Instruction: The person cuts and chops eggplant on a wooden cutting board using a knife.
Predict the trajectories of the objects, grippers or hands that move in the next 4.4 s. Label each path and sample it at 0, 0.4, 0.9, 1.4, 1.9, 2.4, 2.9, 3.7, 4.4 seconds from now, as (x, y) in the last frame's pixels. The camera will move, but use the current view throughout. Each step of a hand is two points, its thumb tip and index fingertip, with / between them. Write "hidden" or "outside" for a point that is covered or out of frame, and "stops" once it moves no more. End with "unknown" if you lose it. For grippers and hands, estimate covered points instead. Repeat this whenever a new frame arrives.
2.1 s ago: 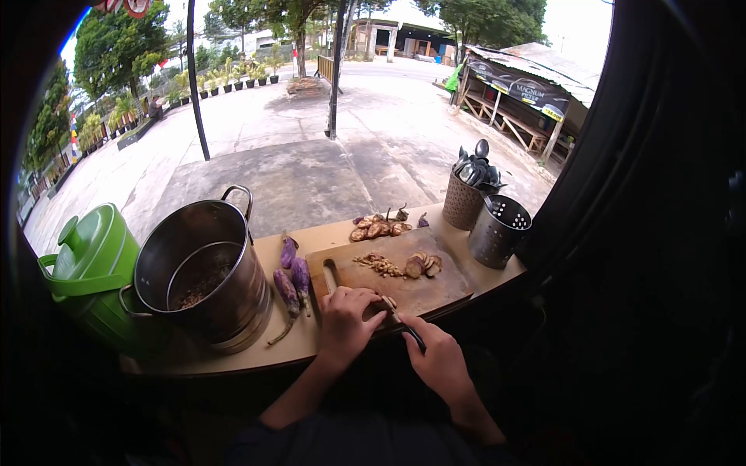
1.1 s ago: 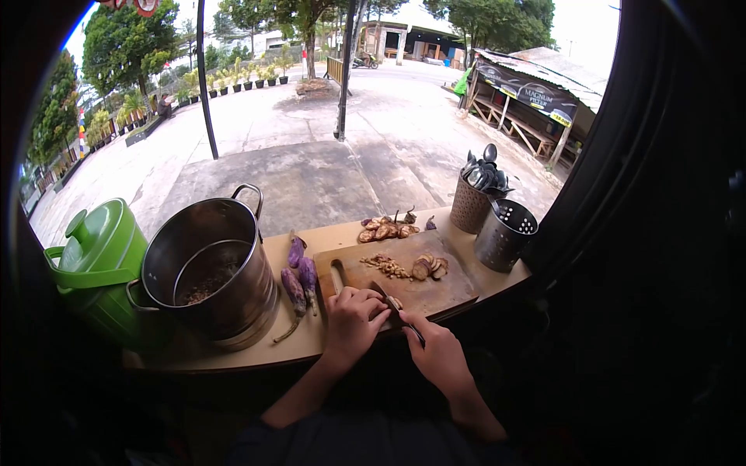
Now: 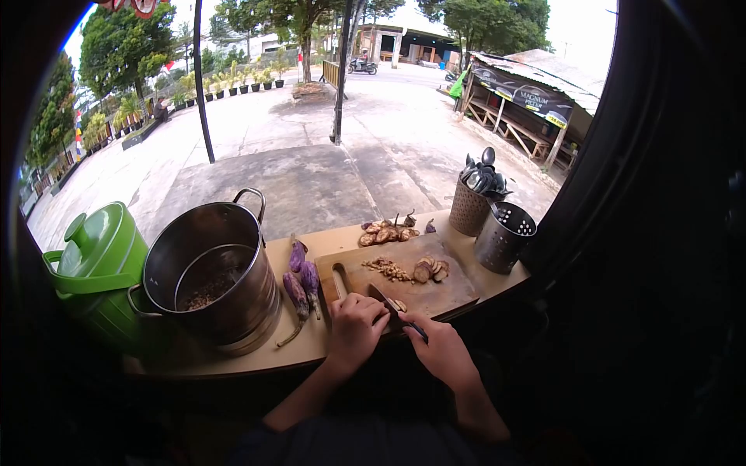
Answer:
black-handled kitchen knife: (399, 313) (397, 313) (411, 322) (402, 323) (415, 318) (408, 325) (402, 317) (403, 320) (396, 315)
right hand: (406, 329)/(403, 315) (403, 329)/(402, 315) (412, 333)/(412, 316) (406, 340)/(405, 323) (417, 329)/(418, 311) (411, 337)/(411, 320) (408, 333)/(408, 320) (406, 333)/(405, 317) (401, 327)/(400, 313)

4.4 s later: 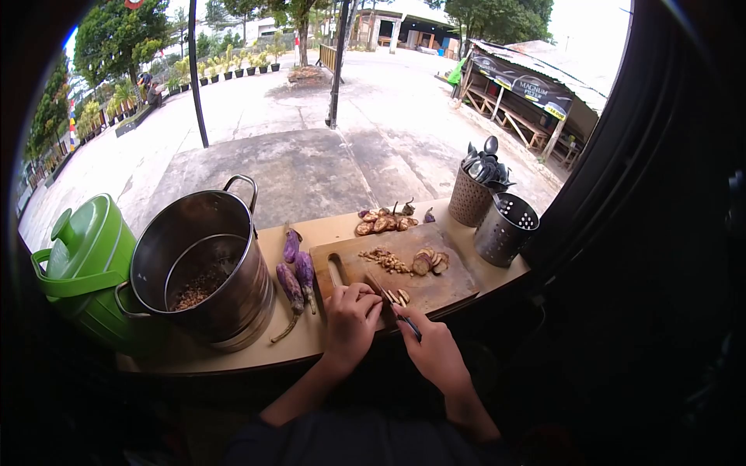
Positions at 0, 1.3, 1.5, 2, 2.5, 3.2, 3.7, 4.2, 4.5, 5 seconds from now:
black-handled kitchen knife: (395, 310) (422, 311) (427, 320) (425, 322) (418, 319) (392, 323) (396, 332) (387, 320) (392, 330) (386, 322)
pale eggplant pieces: (389, 298) (389, 296) (389, 298) (377, 304) (371, 307) stops
left hand: (379, 306)/(378, 303) (384, 304)/(384, 289) (383, 302)/(381, 293) (373, 314)/(366, 306) stops
right hand: (400, 323)/(399, 307) (423, 329)/(423, 308) (434, 342)/(433, 320) (432, 345)/(430, 322) (422, 335)/(422, 313) (401, 342)/(397, 323) (404, 347)/(401, 326) (393, 335)/(389, 315) (401, 345)/(398, 325) (392, 332)/(388, 313)

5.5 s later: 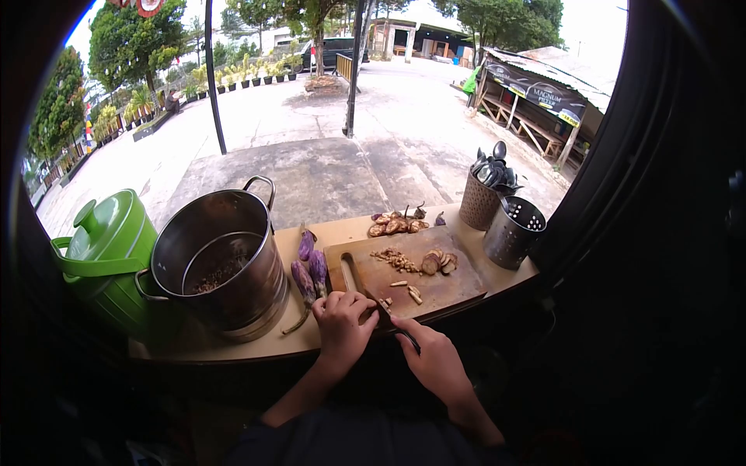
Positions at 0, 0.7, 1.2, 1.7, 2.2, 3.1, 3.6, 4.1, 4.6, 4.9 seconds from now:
black-handled kitchen knife: (394, 324) (399, 326) (392, 316) (406, 312) (409, 314) (412, 328) (418, 307) (415, 320) (413, 313) (411, 320)
pale eggplant pieces: (379, 306) (379, 309) (381, 307) (388, 301) (397, 300) (394, 285) (379, 296) (380, 301) stops
left hand: (375, 314)/(372, 307) (374, 314)/(370, 306) (375, 314)/(371, 309) (375, 303)/(379, 291) (379, 308)/(399, 296) (401, 282)/(394, 276) (383, 307)/(376, 300) stops
right hand: (400, 338)/(397, 320) (400, 339)/(398, 320) (395, 328)/(393, 310) (409, 322)/(424, 306) (411, 327)/(426, 310) (423, 343)/(428, 325) (425, 324)/(426, 305) (425, 336)/(421, 319) (419, 328)/(418, 311) (419, 334)/(417, 319)

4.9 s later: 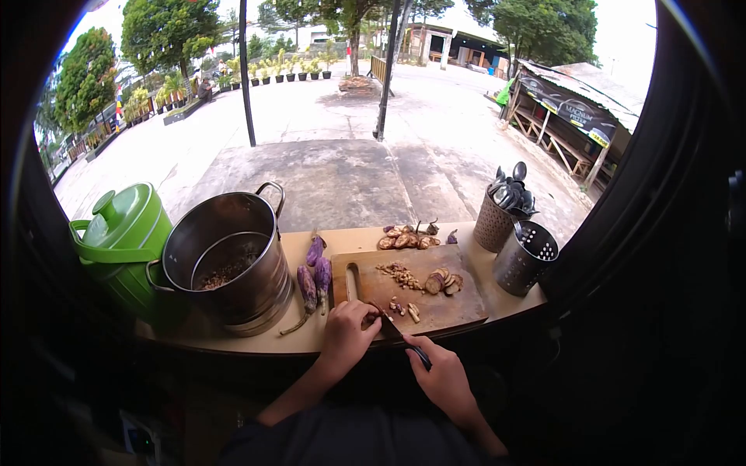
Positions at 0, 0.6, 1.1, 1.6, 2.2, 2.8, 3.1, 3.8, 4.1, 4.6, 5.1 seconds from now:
black-handled kitchen knife: (403, 338) (403, 339) (400, 329) (398, 332) (399, 329) (400, 332) (413, 327) (437, 341) (464, 338) stops
pale eggplant pieces: (375, 316) (377, 317) (377, 318) (371, 319) (373, 319) (374, 317) (386, 311) (396, 310) (396, 310) (404, 311) (411, 311)
left hand: (377, 320)/(374, 313) (376, 323)/(372, 314) (377, 322)/(372, 315) (374, 323)/(370, 317) (373, 323)/(369, 317) (374, 322)/(370, 315) (378, 316)/(377, 306) (388, 301)/(385, 293) (395, 300)/(386, 296) (396, 302)/(391, 296) (413, 316)/(408, 305)
right hand: (409, 353)/(410, 338) (407, 351)/(408, 335) (406, 343)/(407, 328) (404, 345)/(404, 331) (404, 344)/(405, 329) (401, 343)/(404, 326) (414, 340)/(429, 325) (442, 356)/(456, 343) (466, 350)/(476, 339) stops

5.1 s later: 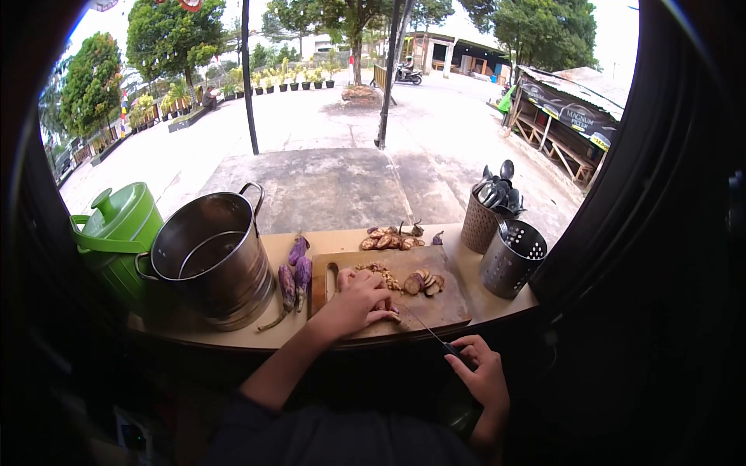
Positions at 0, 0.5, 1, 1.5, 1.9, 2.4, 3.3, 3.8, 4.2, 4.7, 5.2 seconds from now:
black-handled kitchen knife: (443, 343) (443, 345) (398, 327) (400, 332) (399, 340) (395, 341) (392, 340) (389, 335) (384, 335) (387, 333) (380, 333)
pale eggplant pieces: (388, 311) (388, 310) (354, 319) stops
left hand: (390, 316)/(385, 305) (388, 321)/(386, 310) (354, 325)/(350, 315) (361, 325)/(359, 308) (361, 319)/(359, 310) (361, 318)/(357, 315) (359, 317)/(348, 314) stops
right hand: (447, 357)/(456, 345) (448, 360)/(457, 348) (406, 338)/(412, 322) (410, 349)/(417, 335) (407, 355)/(413, 338) (402, 358)/(401, 340) (399, 358)/(398, 340) (393, 346)/(393, 329) (391, 349)/(391, 334) (391, 346)/(392, 328) (388, 348)/(388, 333)

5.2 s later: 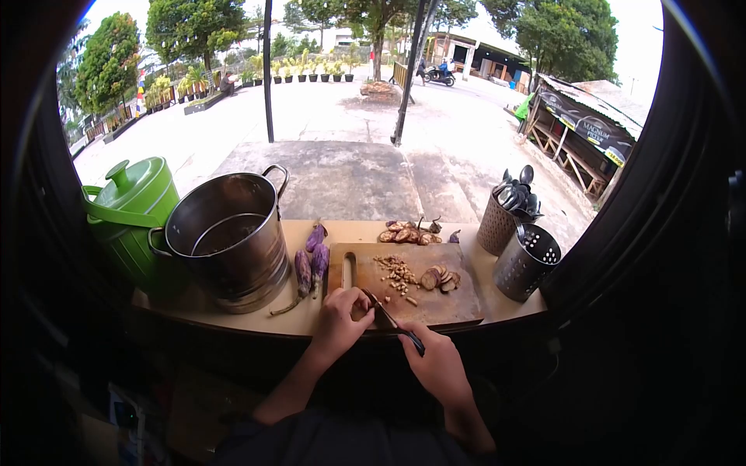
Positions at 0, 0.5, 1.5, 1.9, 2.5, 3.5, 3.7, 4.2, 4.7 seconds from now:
black-handled kitchen knife: (396, 325) (399, 329) (394, 320) (391, 325) (391, 323) (410, 310) (410, 315) stops
pale eggplant pieces: (371, 304) (370, 305) (371, 308) (369, 307) (369, 308) (383, 300) (391, 288) (398, 289) (399, 289)
left hand: (371, 311)/(362, 307) (371, 311)/(362, 307) (368, 312)/(359, 307) (367, 313)/(358, 308) (367, 315)/(358, 309) (376, 296)/(373, 287) (386, 305)/(400, 296) (385, 301)/(390, 294) (385, 300)/(392, 295)
right hand: (403, 341)/(404, 326) (404, 343)/(405, 328) (397, 333)/(400, 317) (396, 340)/(397, 325) (397, 337)/(398, 321) (413, 323)/(422, 310) (415, 326)/(425, 311) stops

